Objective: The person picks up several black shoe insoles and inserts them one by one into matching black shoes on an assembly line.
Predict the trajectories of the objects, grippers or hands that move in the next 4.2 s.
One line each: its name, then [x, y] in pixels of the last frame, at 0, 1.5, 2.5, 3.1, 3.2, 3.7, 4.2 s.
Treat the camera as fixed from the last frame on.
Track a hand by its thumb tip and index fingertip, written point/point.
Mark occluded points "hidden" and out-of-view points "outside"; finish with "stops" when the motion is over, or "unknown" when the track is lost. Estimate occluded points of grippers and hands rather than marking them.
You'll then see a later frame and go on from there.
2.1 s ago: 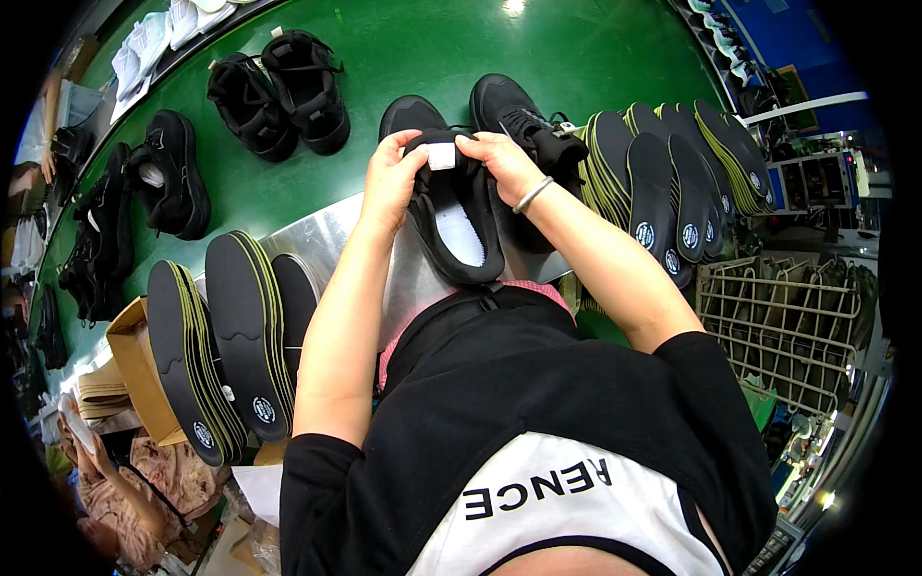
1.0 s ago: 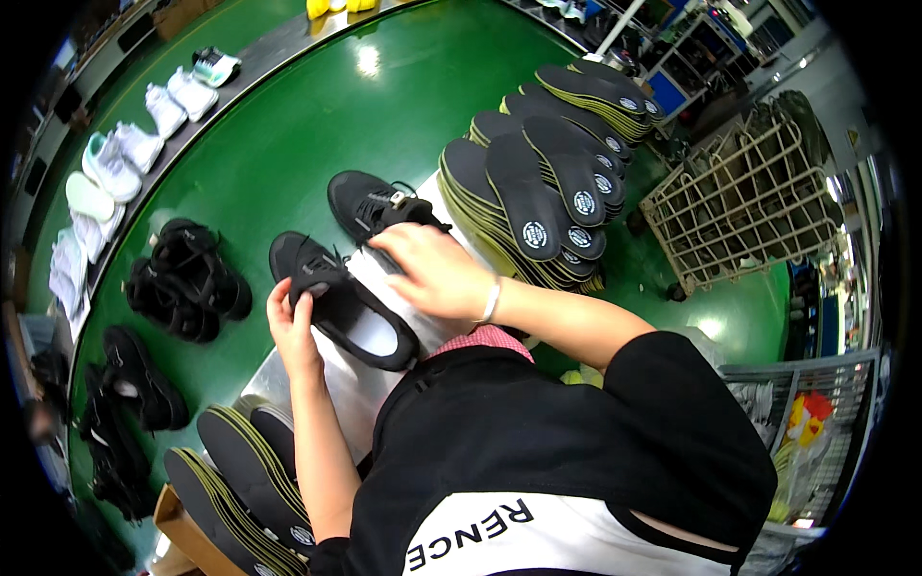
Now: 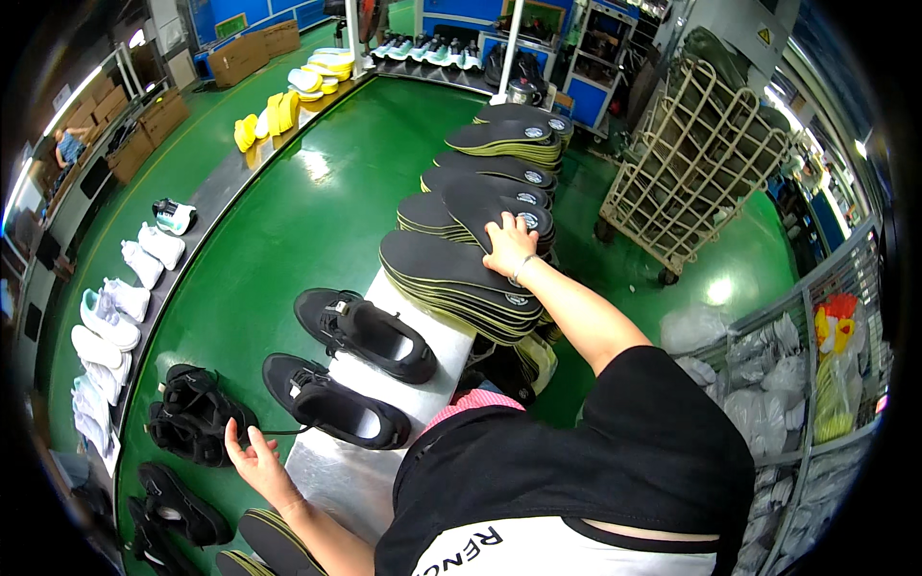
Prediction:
black insole with yellow underside: [483, 213] [310, 381] [474, 544] [490, 551] [488, 542] [515, 525] [556, 514]
black insole with yellow underside: [516, 206] hidden outside outside outside [512, 574] [548, 561]
left hand: [250, 429]/[231, 420] [347, 418]/[326, 394] [506, 543]/[474, 544] [509, 564]/[493, 565] [510, 559]/[496, 559] [529, 541]/[519, 540] [567, 522]/[558, 525]
right hand: [488, 261]/[491, 229] [373, 376]/[366, 371] [483, 531]/[473, 529] [446, 547]/[449, 539] [474, 550]/[478, 542] [507, 544]/[506, 544] [544, 531]/[541, 534]

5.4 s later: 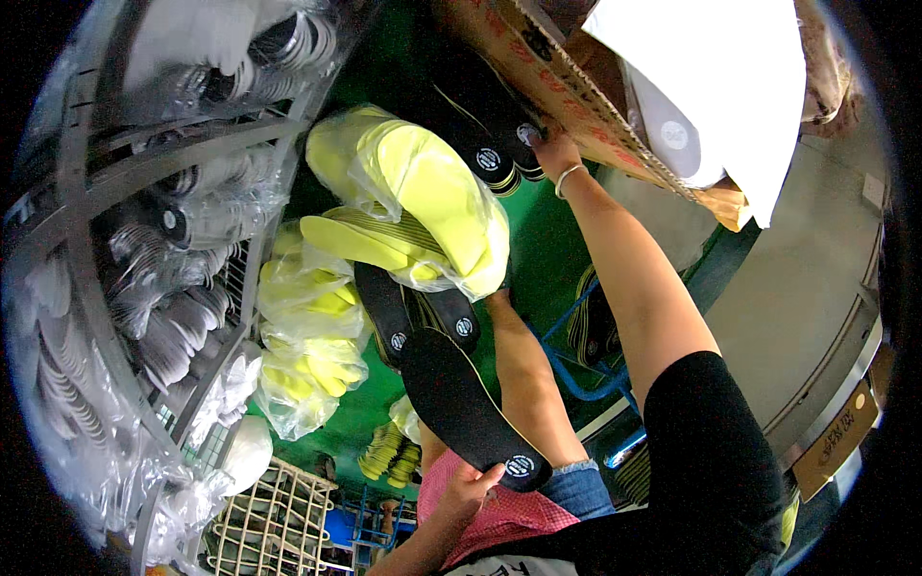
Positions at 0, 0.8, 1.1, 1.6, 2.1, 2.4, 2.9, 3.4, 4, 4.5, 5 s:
black insole with yellow underside: [464, 410] [390, 308] [390, 308] [390, 308] [390, 308] [390, 308] [390, 308] [390, 308] [390, 308] hidden hidden
black insole with yellow underside: [497, 101] [520, 96] [539, 73] [499, 79] [471, 95] [492, 82] [501, 82] [501, 82] hidden hidden hidden
left hand: [503, 469]/[493, 435] [498, 423]/[495, 406] [467, 440]/[467, 424] [467, 449]/[469, 439] [473, 444]/[475, 433] [475, 450]/[477, 442] [447, 464]/[444, 456] [395, 494]/[391, 480] unknown
right hand: [528, 137]/[545, 118] [549, 132]/[544, 115] [558, 136]/[549, 133] [516, 142]/[543, 116] [504, 148]/[513, 131] [519, 157]/[512, 140] [535, 376]/[533, 371] [453, 498]/[448, 484] unknown

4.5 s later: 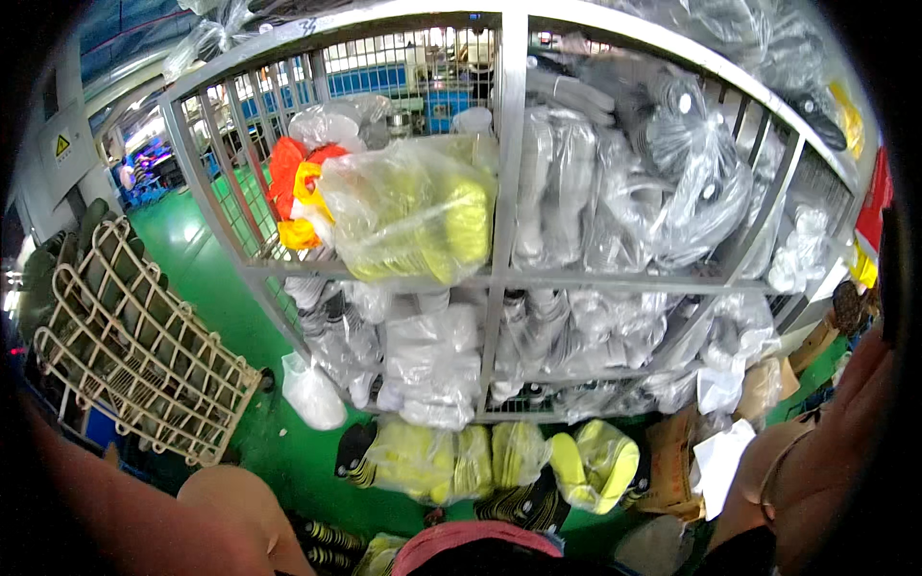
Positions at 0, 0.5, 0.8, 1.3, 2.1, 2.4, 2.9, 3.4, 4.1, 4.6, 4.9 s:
black insole with yellow underside: hidden hidden [333, 436] [333, 436] [333, 436] [333, 436] [335, 454] [331, 451] [330, 443] [338, 455] [415, 471]
black insole with yellow underside: hidden hidden [350, 436] [350, 436] [350, 436] [350, 436] [350, 436] [350, 436] [329, 436] [361, 463] [434, 479]
right hand: [740, 475]/[761, 420] outside/[649, 551] [607, 555]/[606, 476] [439, 399]/[439, 373] [441, 394]/[439, 390] [453, 527]/[453, 523] outside/[415, 574] [423, 573]/[418, 571] [421, 574]/[416, 570] [415, 561]/[414, 562] [435, 550]/[432, 553]

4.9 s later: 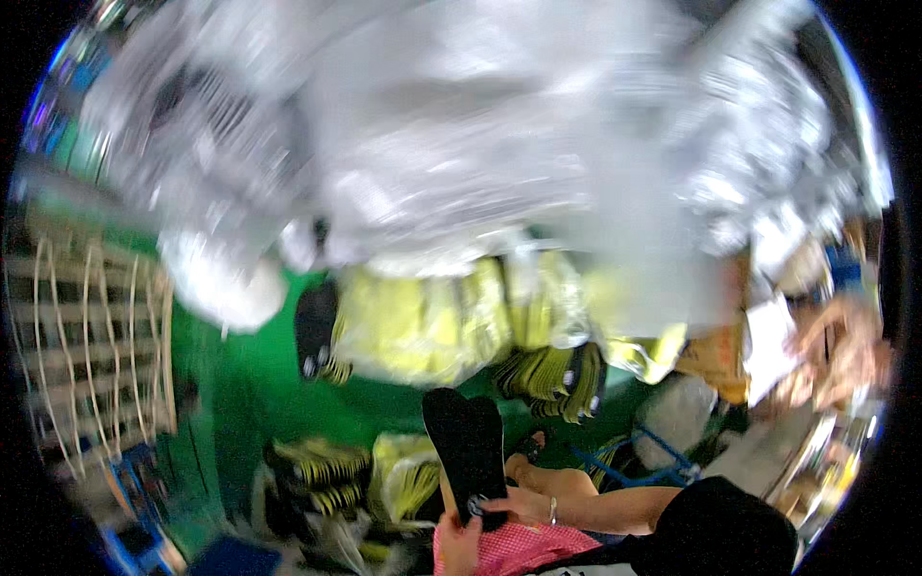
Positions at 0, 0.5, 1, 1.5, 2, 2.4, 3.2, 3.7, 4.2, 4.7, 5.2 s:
left hand: [474, 519]/[467, 512] [601, 497]/[603, 486] [661, 498]/[661, 494] [654, 553]/[652, 552] outside unknown
right hand: [483, 500]/[475, 496] [632, 571]/[625, 563] outside outside unknown

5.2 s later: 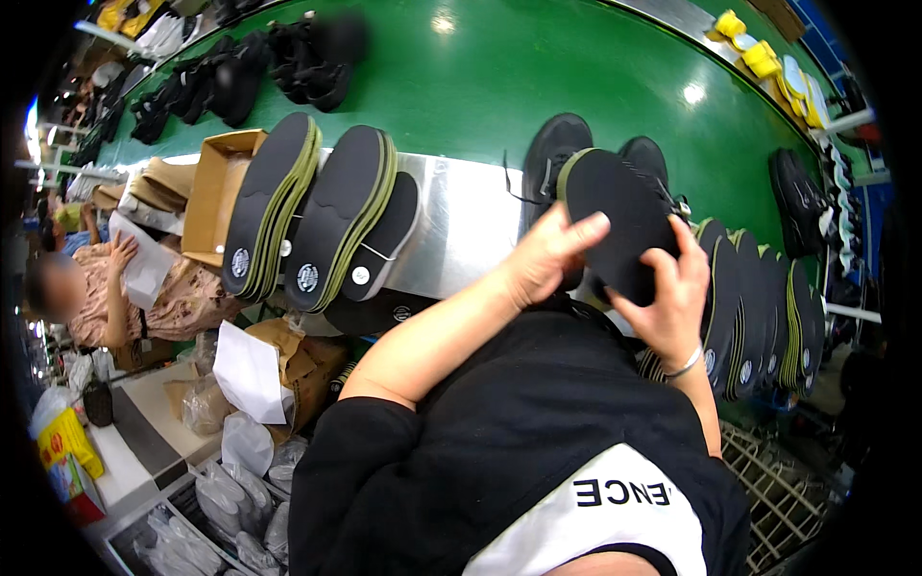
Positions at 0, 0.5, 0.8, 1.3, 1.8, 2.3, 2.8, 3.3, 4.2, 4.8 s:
black lace-up shoe: [550, 166] [550, 166] [550, 166] [559, 203] [556, 211] [563, 217] [566, 222] [561, 216] [558, 224] [552, 210]
black insole with yellow underside: [619, 223] [598, 244] [610, 245] [601, 271] [588, 243] [593, 253] [586, 246] [572, 237] [572, 263] hidden
left hand: [607, 227]/[608, 203] [586, 221]/[593, 203] [579, 200]/[589, 189] [579, 190]/[583, 171] [585, 177]/[574, 174] [587, 187]/[584, 191] [587, 198]/[583, 196] [581, 191]/[580, 191] [581, 198]/[579, 194] [587, 206]/[580, 196]
right hand: [622, 288]/[650, 257] [601, 311]/[626, 279] [623, 315]/[651, 282] [624, 317]/[637, 317] [582, 265]/[596, 249] [606, 288]/[615, 285] [580, 264]/[585, 265] [572, 261]/[571, 257] [593, 318]/[593, 308] [583, 279]/[588, 267]

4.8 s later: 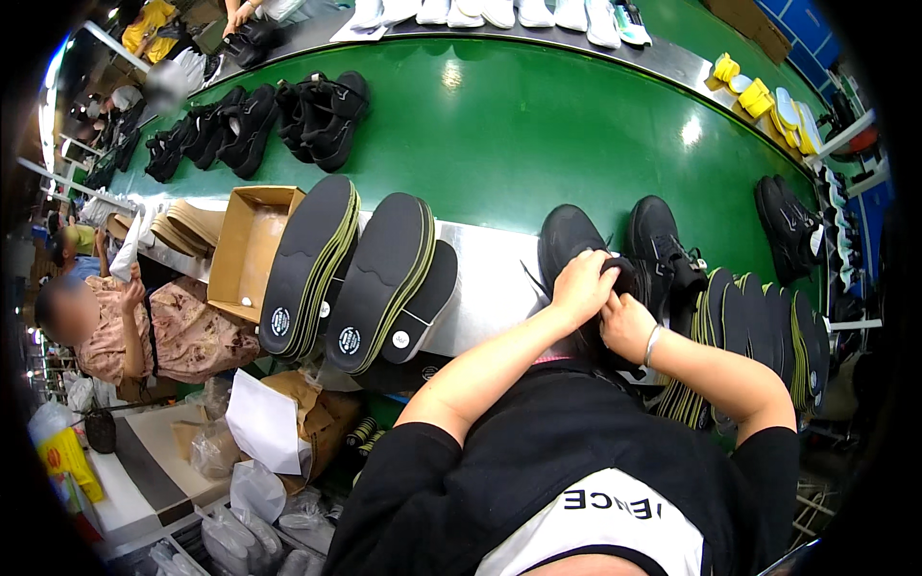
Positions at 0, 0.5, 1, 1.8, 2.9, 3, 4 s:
black lace-up shoe: [583, 274] [581, 269] [581, 271] [551, 255] stops
black lace-up shoe: [663, 262] [663, 262] [663, 262] [663, 262] [663, 289] [662, 289] [649, 295]
black insole with yellow underside: [735, 331] hidden hidden [740, 347] [752, 374] [753, 374] [684, 352]
left hand: [616, 270]/[609, 260] [623, 285]/[615, 265] [605, 295]/[611, 270] [637, 296]/[646, 272] [680, 298]/[689, 267] [679, 295]/[689, 269] [667, 264]/[661, 261]
right hand: [610, 335]/[614, 324] [575, 294]/[564, 272] [599, 359]/[603, 341] [721, 354]/[738, 360] [742, 391]/[733, 390] [742, 395]/[733, 392] [670, 341]/[671, 342]

